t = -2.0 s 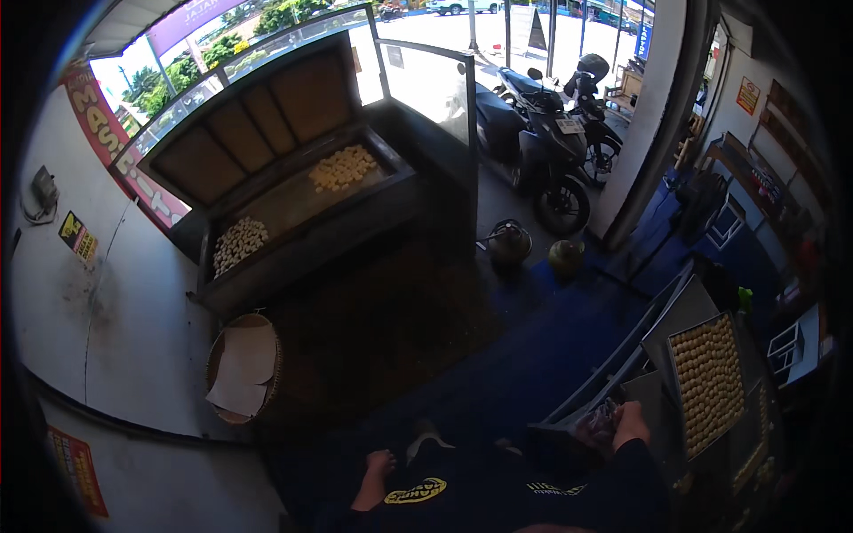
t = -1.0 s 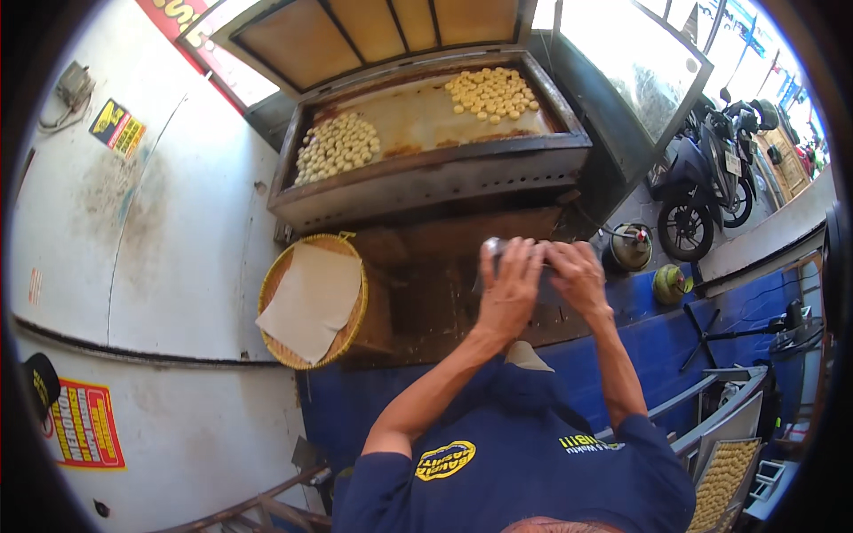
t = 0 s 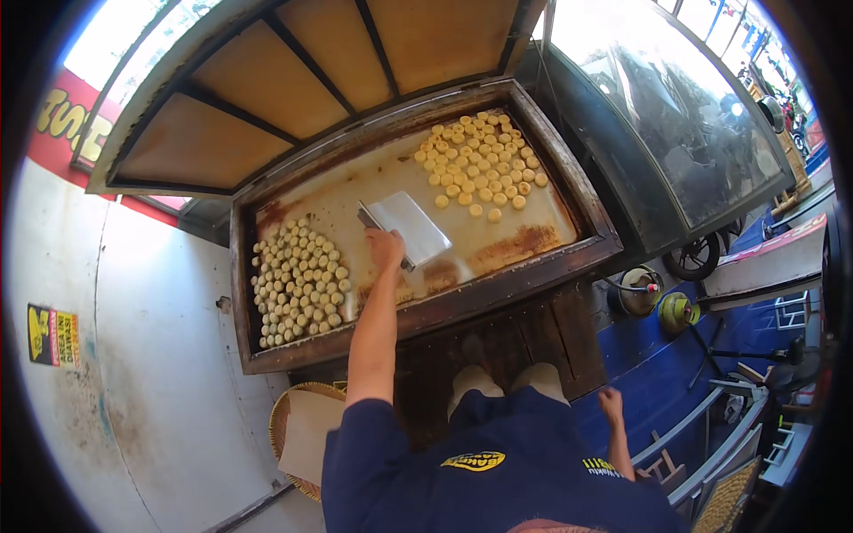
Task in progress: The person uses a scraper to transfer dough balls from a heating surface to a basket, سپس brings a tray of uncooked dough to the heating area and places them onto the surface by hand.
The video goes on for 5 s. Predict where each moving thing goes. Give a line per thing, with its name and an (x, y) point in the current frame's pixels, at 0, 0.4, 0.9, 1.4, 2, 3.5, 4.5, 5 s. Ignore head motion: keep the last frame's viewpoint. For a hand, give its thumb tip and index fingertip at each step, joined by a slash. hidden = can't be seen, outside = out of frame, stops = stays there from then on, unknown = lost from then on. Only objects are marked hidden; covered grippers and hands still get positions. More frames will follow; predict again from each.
metal dough scraper: (408, 229) (414, 209) (433, 176) (413, 192) (337, 371) (428, 234) (477, 202) (392, 279)
left hand: (388, 236)/(367, 236) (402, 213)/(378, 212) (418, 171)/(407, 173) (393, 197)/(383, 201) (325, 392)/(318, 399) (411, 238)/(394, 239) (458, 205)/(442, 207) (375, 300)/(362, 309)
right hand: (598, 393)/(597, 391) (568, 463)/(564, 466) (562, 455)/(561, 458) (575, 429)/(576, 430) (606, 343)/(604, 343) (600, 353)/(597, 353) (617, 360)/(614, 362) (600, 333)/(598, 335)

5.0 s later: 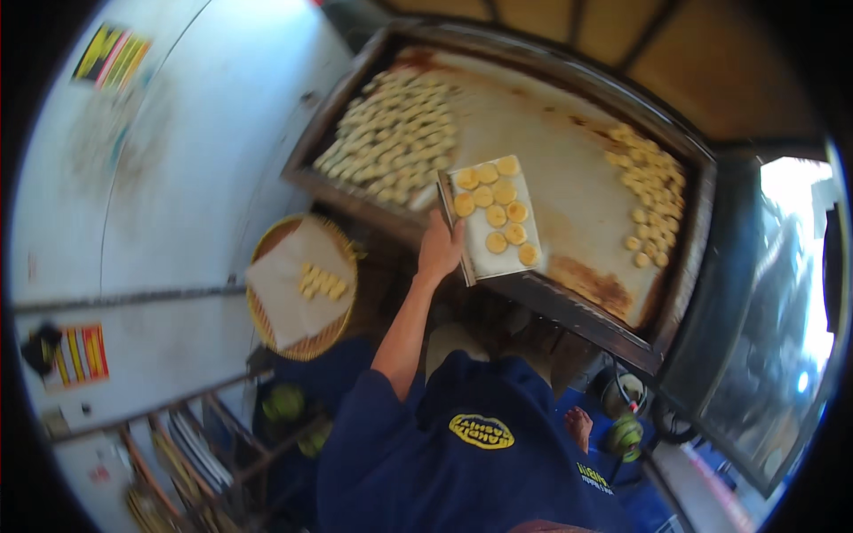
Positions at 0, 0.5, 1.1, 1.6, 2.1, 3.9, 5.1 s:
metal dough scraper: (489, 220) (325, 286) (305, 302) (540, 192) (581, 148) (321, 314) (585, 231)
batch of golden round pastries: (650, 191) (650, 191) (650, 191) (650, 191) (650, 191) (321, 292) (323, 281)
left hand: (459, 225)/(440, 219) (314, 300)/(305, 307) (299, 306)/(283, 315) (520, 187)/(500, 175) (571, 137)/(558, 125) (314, 330)/(306, 339) (574, 225)/(560, 205)
right hand: (578, 408)/(574, 406) (553, 397)/(554, 393) (530, 404)/(529, 402) (552, 413)/(550, 411) (532, 447)/(526, 448) (548, 390)/(548, 386) (557, 421)/(554, 418)

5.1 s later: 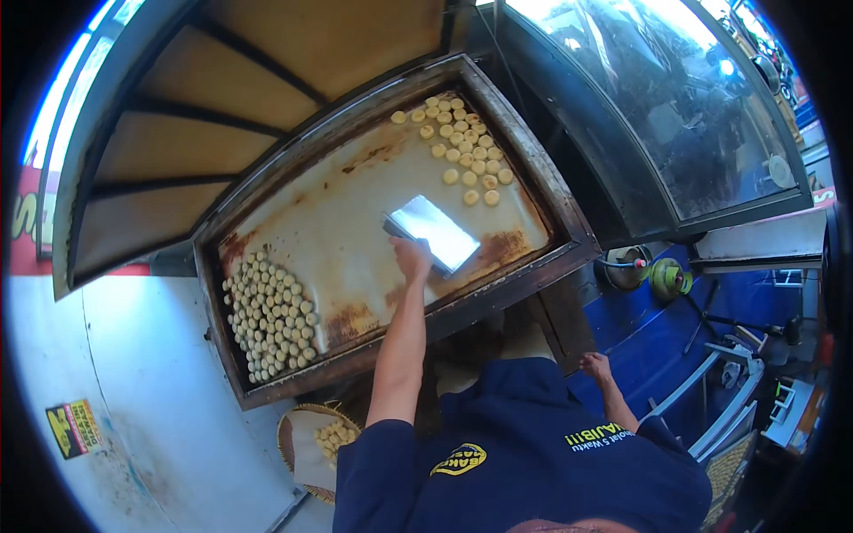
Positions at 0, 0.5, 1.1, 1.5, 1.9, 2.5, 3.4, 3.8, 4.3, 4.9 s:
metal dough scraper: (432, 235) (459, 183) (437, 188) (341, 332) (338, 443) (326, 460) (388, 177) (403, 153) (431, 143) (430, 153)
left hand: (419, 241)/(396, 241) (445, 187)/(424, 188) (414, 194)/(398, 196) (330, 361)/(320, 365) (343, 457)/(341, 466) (326, 466)/(323, 478) (373, 178)/(352, 181) (383, 149)/(367, 145) (412, 140)/(397, 138) (410, 158)/(395, 157)
right hand: (585, 356)/(582, 356) (589, 366)/(585, 366) (590, 364)/(586, 364) (574, 345)/(572, 342) (552, 350)/(551, 345) (548, 366)/(547, 365) (585, 386)/(582, 388) (583, 387)/(580, 389) (582, 380)/(579, 382) (583, 371)/(580, 373)

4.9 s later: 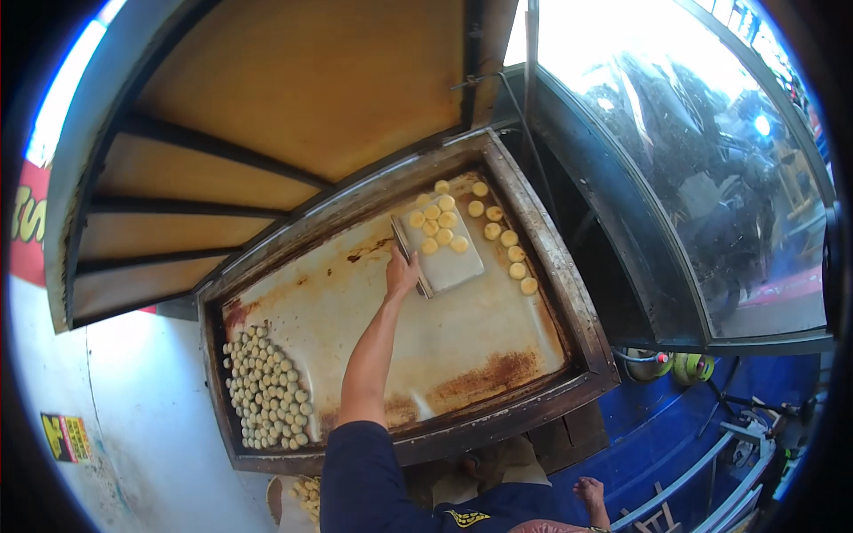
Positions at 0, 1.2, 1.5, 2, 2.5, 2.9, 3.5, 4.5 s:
metal dough scraper: (439, 249) outside outside (276, 495) (396, 239) (417, 200) (438, 181) (475, 278)
left hand: (416, 254)/(400, 250) outside outside (289, 505)/(264, 500) (363, 489)/(346, 480) outside outside outside
right hand: (583, 478)/(579, 479) (505, 484)/(507, 477) (359, 528)/(351, 522) (285, 502)/(267, 496) (423, 227)/(407, 217) (436, 184)/(417, 179) (461, 172)/(446, 161) (501, 273)/(496, 253)

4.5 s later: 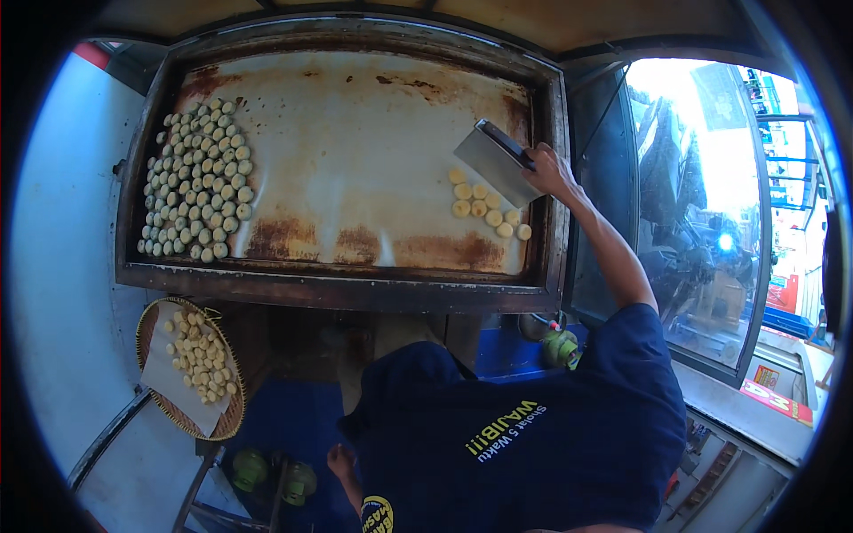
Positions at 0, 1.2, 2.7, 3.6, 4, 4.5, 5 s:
metal dough scraper: (501, 161) (453, 159) (383, 205) (222, 391) (219, 380) (177, 410) (231, 521)
left hand: (338, 444)/(338, 445) (344, 445)/(344, 443) (377, 435)/(380, 434) (363, 467)/(363, 464) (425, 437)/(428, 433) (370, 475)/(373, 473) (367, 486)/(371, 484)
right hand: (528, 171)/(531, 154) (481, 142)/(480, 130) (415, 178)/(423, 168) (217, 360)/(222, 349) (208, 366)/(209, 350) (174, 402)/(177, 392) (229, 515)/(228, 506)

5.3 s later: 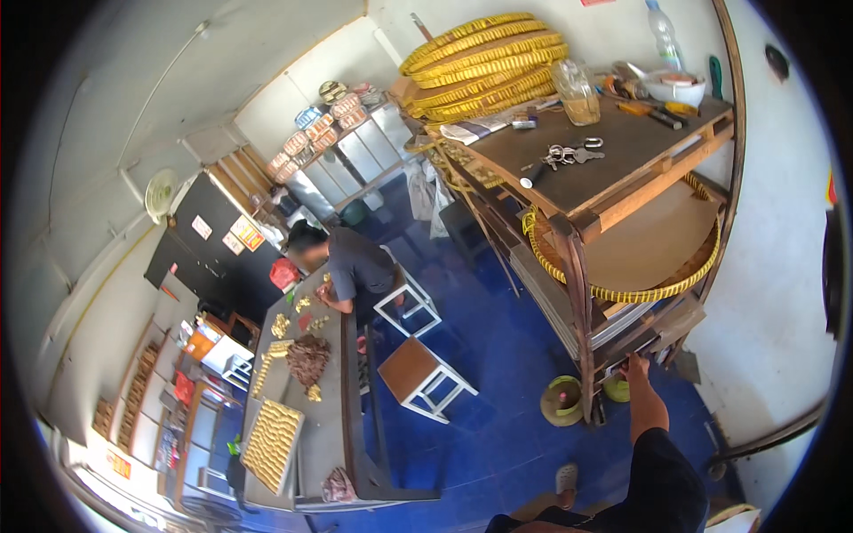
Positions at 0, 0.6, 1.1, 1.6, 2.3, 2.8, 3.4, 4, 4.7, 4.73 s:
round woven basket with paper liner: (730, 520) (730, 520) outside outside outside outside outside (391, 255) (530, 166) (535, 165)
batch of golden round pastries: hidden hidden outside outside outside outside (508, 500) (489, 260) (563, 172) (568, 172)
left hand: (465, 491)/(468, 495) (466, 473)/(462, 474) (622, 452)/(620, 453) (661, 504)/(655, 497) (648, 494)/(638, 492) outside outside (342, 327)/(354, 337) (476, 197)/(482, 203) (477, 195)/(484, 201)
right hand: (627, 352)/(630, 357) (631, 389)/(628, 390) outside outside outside unknown

